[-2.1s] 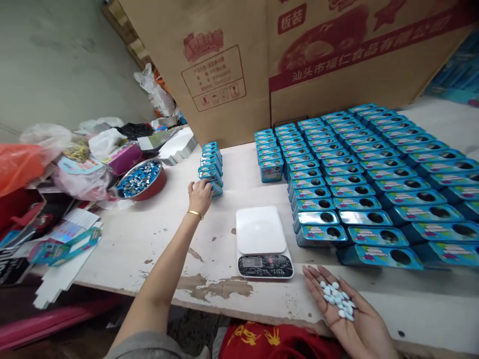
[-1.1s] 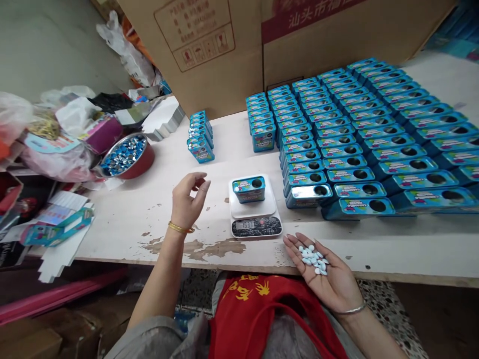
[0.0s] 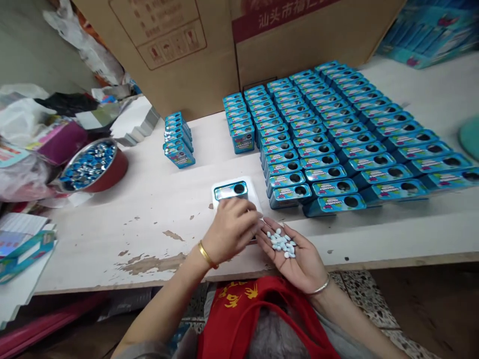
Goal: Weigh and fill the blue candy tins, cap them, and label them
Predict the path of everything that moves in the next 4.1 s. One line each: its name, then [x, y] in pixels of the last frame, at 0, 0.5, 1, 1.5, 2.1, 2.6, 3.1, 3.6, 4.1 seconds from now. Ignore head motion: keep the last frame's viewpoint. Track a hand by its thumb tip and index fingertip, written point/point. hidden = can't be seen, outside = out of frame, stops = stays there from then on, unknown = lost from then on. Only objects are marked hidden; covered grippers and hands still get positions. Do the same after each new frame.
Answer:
blue candy tin: [231, 193] [231, 193] [238, 153] [245, 146] stops
blue candy tin: [178, 156] [178, 156] [178, 156] [174, 149] [225, 189] [232, 194] stops
handful of pale blue candies: [282, 243] [278, 241] [285, 235] [287, 238] [295, 251] [303, 260] [297, 257] [289, 249] [274, 236]
left hand: [260, 223]/[263, 216] [245, 196]/[243, 190] [240, 156]/[240, 144] [200, 147]/[191, 138] [229, 191]/[222, 189] [216, 183]/[210, 174] [201, 199]/[203, 190] [234, 212]/[232, 190] [262, 222]/[267, 215]
right hand: [280, 227]/[267, 217] [276, 224]/[263, 214] [282, 221]/[271, 212] [280, 226]/[272, 215] [290, 237]/[279, 225] [297, 244]/[285, 231] [293, 240]/[280, 230] [284, 234]/[273, 224] [273, 218]/[266, 213]

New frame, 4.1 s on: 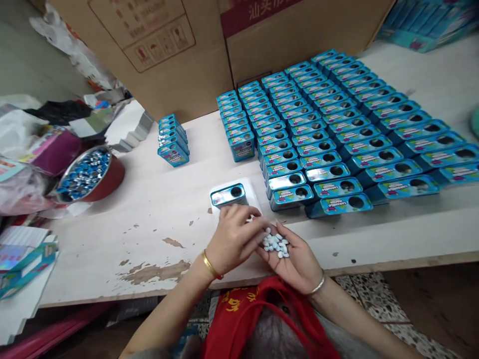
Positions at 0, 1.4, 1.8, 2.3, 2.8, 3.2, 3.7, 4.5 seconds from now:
blue candy tin: [228, 197] [228, 197] [228, 197] [232, 198] [237, 156] [244, 158] stops
blue candy tin: [172, 155] [172, 155] [172, 155] [172, 155] [172, 155] [166, 154] [230, 195] [233, 196]
handful of pale blue candies: [275, 243] [302, 249] [302, 249] [296, 251] [293, 244] [294, 243] [300, 249] [300, 256]
left hand: [262, 231]/[267, 222] [202, 199]/[201, 188] [204, 199]/[203, 190] [229, 204]/[225, 184] [233, 158]/[228, 142] [174, 158]/[172, 154] [234, 198]/[228, 196] [207, 178]/[216, 181]
right hand: [273, 224]/[266, 220] [300, 231]/[284, 223] [300, 231]/[283, 223] [293, 232]/[279, 223] [288, 232]/[278, 221] [289, 231]/[279, 220] [297, 233]/[284, 223] [295, 240]/[283, 229]

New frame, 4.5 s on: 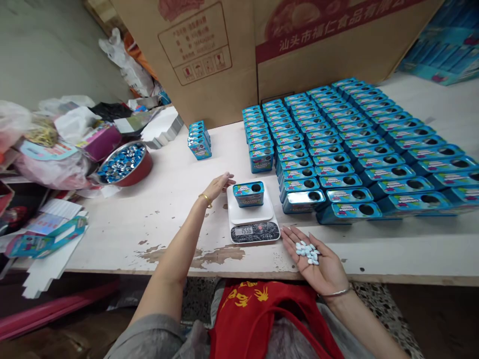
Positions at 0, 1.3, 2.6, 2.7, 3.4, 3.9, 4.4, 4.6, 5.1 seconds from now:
blue candy tin: [249, 193] [246, 235] [236, 202] stops
handful of pale blue candies: [308, 252] [277, 237] [314, 289] [321, 312] [336, 354] [318, 329] [321, 334] [320, 336] [315, 342]
left hand: [228, 173]/[234, 178] [247, 229]/[244, 214] [233, 238]/[238, 230] [244, 269]/[253, 261] [257, 281]/[262, 275] [286, 322]/[297, 310] [266, 303]/[270, 308] [265, 304]/[268, 310] [263, 323]/[265, 320]
right hand: [304, 238]/[294, 226] [276, 227]/[268, 218] [306, 270]/[292, 269] [311, 289]/[299, 292] [324, 327]/[308, 332] [303, 304]/[294, 304] [303, 312]/[296, 313] [304, 314]/[296, 315] [299, 320]/[291, 323]

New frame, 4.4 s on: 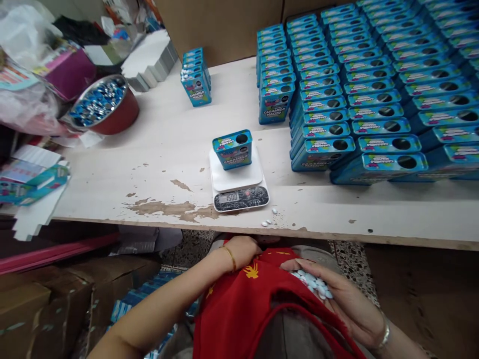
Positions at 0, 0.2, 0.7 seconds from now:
handful of pale blue candies: [313, 284] [311, 285] [305, 291]
left hand: [253, 256]/[257, 260] [252, 257]/[254, 261] [248, 271]/[251, 269]
right hand: [295, 264]/[288, 265] [296, 266]/[287, 267] [290, 271]/[280, 274]

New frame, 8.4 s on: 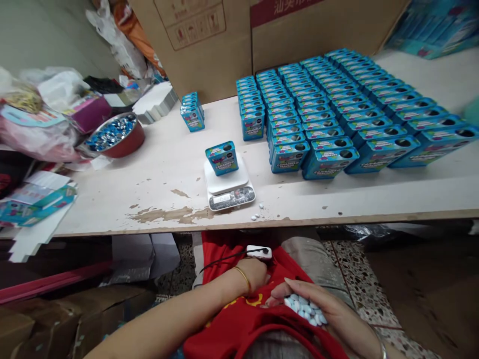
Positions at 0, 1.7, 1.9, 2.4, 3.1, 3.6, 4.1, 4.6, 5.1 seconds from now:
handful of pale blue candies: [305, 310] [305, 305] [307, 299] [303, 279] [304, 244] [300, 235] [294, 225] [295, 221] [306, 219]
few pale blue candies: [256, 216] [256, 216] [256, 216] [256, 216] [256, 216] [239, 177] [218, 129] hidden hidden
left hand: [269, 278]/[263, 275] [257, 277]/[259, 280] [262, 279]/[266, 282] [240, 216]/[236, 205] [248, 218]/[244, 200] [261, 210]/[263, 210] [221, 135]/[223, 139] [226, 127]/[228, 133] [268, 211]/[267, 211]
right hand: [287, 277]/[275, 293] [288, 277]/[279, 288] [288, 272]/[280, 280] [287, 259]/[281, 258] [292, 227]/[286, 227] [289, 219]/[285, 217] [283, 214]/[281, 209] [287, 209]/[284, 206] [300, 209]/[294, 202]

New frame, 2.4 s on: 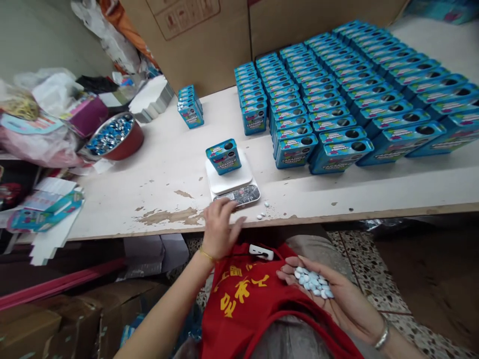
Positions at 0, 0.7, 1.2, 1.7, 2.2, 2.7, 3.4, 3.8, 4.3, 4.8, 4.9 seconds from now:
handful of pale blue candies: [314, 283] [313, 247] [309, 237] [302, 227] [303, 222] [314, 219] [305, 221] [300, 220] [299, 218] stops
few pale blue candies: [261, 215] [261, 215] [242, 177] [218, 129] hidden hidden hidden hidden hidden hidden hidden
left hand: [245, 219]/[241, 207] [253, 219]/[248, 200] [266, 209]/[268, 209] [222, 135]/[224, 139] [226, 126]/[229, 132] [274, 211]/[273, 210] [272, 209]/[271, 210] [273, 210]/[271, 210] [238, 160]/[241, 160] [198, 138]/[200, 133] [199, 140]/[199, 136]
right hand: [296, 262]/[289, 261] [300, 229]/[293, 228] [297, 220]/[293, 218] [290, 215]/[288, 210] [294, 209]/[291, 206] [308, 208]/[302, 201] [294, 213]/[291, 208] [290, 213]/[288, 208] [287, 208]/[285, 204] [290, 202]/[286, 202] [290, 202]/[286, 201]

